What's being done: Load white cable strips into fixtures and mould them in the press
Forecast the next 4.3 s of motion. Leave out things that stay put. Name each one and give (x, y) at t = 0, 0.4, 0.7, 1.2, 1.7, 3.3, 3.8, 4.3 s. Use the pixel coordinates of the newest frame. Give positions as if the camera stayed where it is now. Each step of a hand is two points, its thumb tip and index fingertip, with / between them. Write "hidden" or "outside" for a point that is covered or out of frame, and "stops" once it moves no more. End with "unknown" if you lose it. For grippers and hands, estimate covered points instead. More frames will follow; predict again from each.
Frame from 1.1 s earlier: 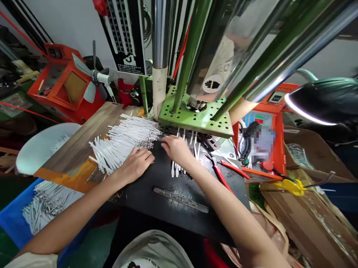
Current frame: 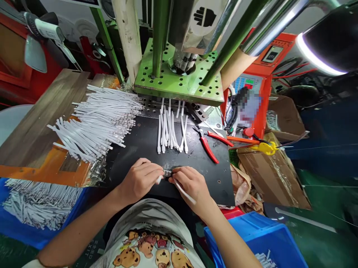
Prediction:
metal fixture bar: (168, 173) (165, 173) (164, 173) (164, 173) (167, 172) (168, 171) (167, 174) (112, 138)
metal fixture bar: hidden hidden hidden hidden hidden (178, 124) (177, 166) (166, 166)
white plastic runner: hidden hidden hidden hidden hidden (180, 122) (182, 165) (168, 165)
white cable strip: (159, 179) (161, 195) (160, 184) (160, 184) (160, 184) (160, 184) (160, 180) (75, 162)
white cable strip: (185, 192) (184, 193) (183, 192) (183, 192) (183, 192) (183, 192) (176, 181) (91, 171)
white cable strip: hidden hidden hidden hidden (134, 170) (155, 178) (153, 178) (53, 161)
white cable strip: hidden hidden hidden (142, 119) (211, 187) (190, 192) (149, 185) (101, 177)
white cable strip: hidden hidden hidden hidden (163, 101) (166, 135) (175, 179) (155, 180)
white cable strip: hidden hidden hidden hidden (170, 102) (179, 142) (186, 188) (169, 188)
white cable strip: hidden hidden hidden hidden (180, 103) (197, 143) (204, 188) (187, 187)
white cable strip: hidden hidden hidden hidden (184, 104) (207, 138) (213, 188) (194, 184)
left hand: (161, 175)/(166, 176) (160, 173)/(162, 175) (129, 153)/(134, 152) (112, 128)/(116, 130) (148, 169)/(153, 168) (156, 125)/(160, 122) (145, 169)/(152, 170) (81, 139)/(90, 131)
right hand: (172, 176)/(173, 182) (174, 175)/(174, 182) (152, 128)/(149, 130) (161, 127)/(156, 129) (187, 179)/(182, 177) (205, 130)/(197, 127) (205, 172)/(196, 169) (188, 156)/(178, 156)

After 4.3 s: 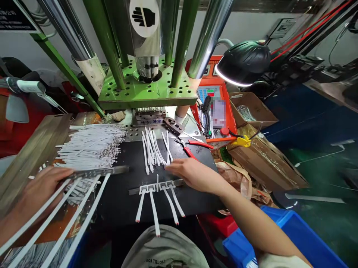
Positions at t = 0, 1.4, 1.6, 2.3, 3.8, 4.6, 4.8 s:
metal fixture bar: (98, 173) (151, 115) hidden hidden hidden hidden hidden
white plastic runner: (157, 185) (157, 185) (157, 185) (157, 185) (211, 164) hidden hidden
white cable strip: (59, 211) (146, 121) (147, 122) (147, 122) (147, 122) hidden hidden
white cable strip: (77, 216) (156, 120) (156, 122) (156, 122) (156, 122) hidden hidden
white cable strip: (35, 217) (141, 122) (142, 123) (142, 123) (142, 123) hidden hidden
white cable strip: (88, 220) (162, 123) (161, 122) (161, 122) (161, 122) hidden hidden
white cable strip: (140, 207) (140, 207) (140, 207) (140, 207) (141, 205) (137, 158) (136, 154)
white cable strip: (155, 214) (155, 214) (155, 214) (155, 214) (153, 212) (142, 155) hidden
white cable strip: (171, 205) (171, 205) (171, 205) (171, 205) (172, 207) (152, 153) hidden
white cable strip: (178, 202) (178, 202) (178, 202) (178, 202) (176, 205) (157, 149) hidden
right hand: (172, 172)/(163, 174) (161, 116)/(154, 111) (184, 164)/(180, 157) (215, 202)/(198, 186) (223, 156)/(217, 151) (155, 163)/(162, 173) (165, 147)/(169, 152)

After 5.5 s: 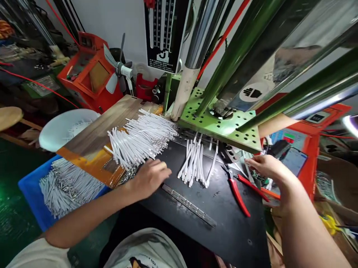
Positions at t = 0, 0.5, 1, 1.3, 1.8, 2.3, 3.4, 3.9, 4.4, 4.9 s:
metal fixture bar: hidden hidden hidden hidden hidden hidden (221, 125) (219, 126) (216, 128) (194, 190)
white cable strip: (216, 135) (216, 135) (216, 135) (216, 135) (216, 135) (216, 135) (216, 135) (210, 132) (205, 136) hidden
white cable strip: (221, 138) (221, 138) (221, 138) (221, 138) (221, 138) (221, 138) (221, 138) (217, 139) (215, 144) (216, 153)
white cable strip: (212, 134) (212, 134) (212, 134) (212, 134) (212, 134) (212, 134) (212, 134) (205, 131) (199, 133) hidden
white cable strip: (231, 142) (231, 142) (231, 142) (231, 142) (231, 142) (231, 142) (231, 142) (223, 141) (224, 148) (224, 185)
white cable strip: hidden hidden (147, 196) (162, 205) (187, 218) stops
white cable strip: hidden hidden (209, 200) (205, 215) (212, 229) stops
white cable strip: hidden hidden hidden hidden hidden (137, 142) (169, 218) (172, 208) stops
white cable strip: hidden hidden hidden hidden hidden hidden (224, 231) (235, 236) stops
left hand: (167, 176)/(168, 176) (154, 147)/(157, 147) (167, 184)/(172, 183) (187, 201)/(188, 204) (160, 165)/(163, 163) (146, 144)/(146, 142) (176, 197)/(181, 198) (191, 126)/(199, 120) (192, 130)/(198, 124) (174, 181)/(176, 182)
right hand: (245, 160)/(256, 171) (166, 153)/(164, 150) (202, 201)/(197, 202) (198, 213)/(192, 208) (187, 176)/(178, 178) (172, 155)/(171, 155) (206, 220)/(199, 215) (235, 133)/(232, 129) (233, 144)/(228, 139) (219, 211)/(213, 204)

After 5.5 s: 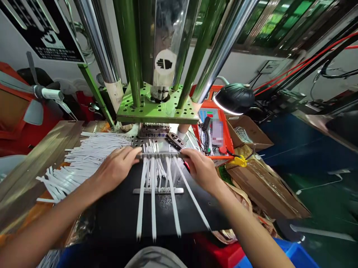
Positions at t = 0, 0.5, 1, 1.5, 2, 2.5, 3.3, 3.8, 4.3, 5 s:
metal fixture bar: (158, 191) (158, 191) (158, 191) (158, 191) (158, 191) (158, 191) (157, 189) (160, 203) (158, 204) (157, 207)
white cable strip: hidden hidden hidden hidden hidden hidden (154, 170) (150, 215) (153, 218) hidden
white cable strip: (166, 159) (168, 172) (168, 172) (168, 172) (168, 172) (168, 172) (162, 172) (169, 210) (170, 224) hidden
white cable strip: hidden hidden hidden hidden hidden hidden (148, 170) (141, 213) (147, 220) hidden
white cable strip: (176, 171) (176, 170) (176, 170) (176, 170) (176, 170) (176, 170) (175, 170) (179, 211) (185, 219) hidden
white cable strip: (153, 198) (152, 153) (152, 132) stops
white cable strip: (173, 197) (164, 153) (159, 133) stops
white cable strip: (142, 198) (145, 155) (147, 134) stops
white cable strip: (192, 195) (174, 153) (166, 135) stops

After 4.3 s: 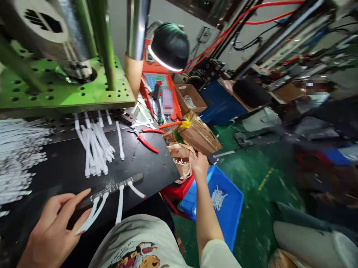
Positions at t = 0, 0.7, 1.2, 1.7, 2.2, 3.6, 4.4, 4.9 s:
metal fixture bar: (111, 189) (107, 193) (107, 193) (102, 195) (112, 189) (110, 190) (113, 189) (113, 188)
metal fixture bar: hidden hidden hidden hidden hidden hidden (80, 91) (88, 93)
white plastic runner: hidden hidden hidden hidden hidden hidden (79, 90) (88, 93)
white cable strip: hidden hidden hidden outside (77, 239) (99, 213) stops
white cable strip: hidden hidden hidden (109, 178) (127, 198) (124, 204) stops
white cable strip: hidden hidden hidden hidden hidden (158, 150) (144, 194) (138, 197)
left hand: (87, 206)/(91, 187) (92, 158)/(88, 171) outside/(3, 188) (23, 206)/(27, 192) (102, 195)/(107, 194) unknown
right hand: (192, 151)/(188, 149) (118, 142)/(127, 147) (35, 147)/(37, 148) (118, 177)/(114, 181) (123, 189)/(116, 192) (131, 175)/(127, 177) (128, 184)/(123, 190) (113, 93)/(108, 89)

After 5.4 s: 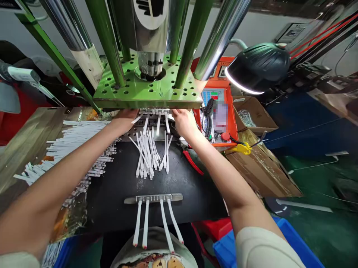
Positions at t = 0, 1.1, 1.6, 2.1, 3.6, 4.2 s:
metal fixture bar: (153, 198) (139, 152) hidden hidden hidden hidden
metal fixture bar: (155, 112) (158, 202) stops
white plastic runner: (155, 111) (160, 199) stops
white cable strip: (145, 125) (154, 226) stops
white cable strip: (158, 125) (173, 225) stops
white cable strip: (136, 120) (141, 225) stops
white cable strip: (167, 124) (186, 223) stops
white cable strip: (146, 223) (120, 189) (148, 122) (146, 123) (145, 129) (145, 129)
white cable strip: (167, 226) (144, 190) (160, 124) (156, 125) (156, 129) (156, 129)
white cable strip: (138, 223) (109, 186) (143, 123) (142, 123) (140, 130) (140, 130)
white cable strip: (175, 221) (156, 188) (166, 124) (161, 125) (161, 130) (161, 130)
right hand: (174, 116)/(169, 114) (181, 187)/(172, 178) (167, 105)/(163, 102) (164, 109)/(161, 109) (216, 215)/(199, 195) (211, 212)/(199, 196)

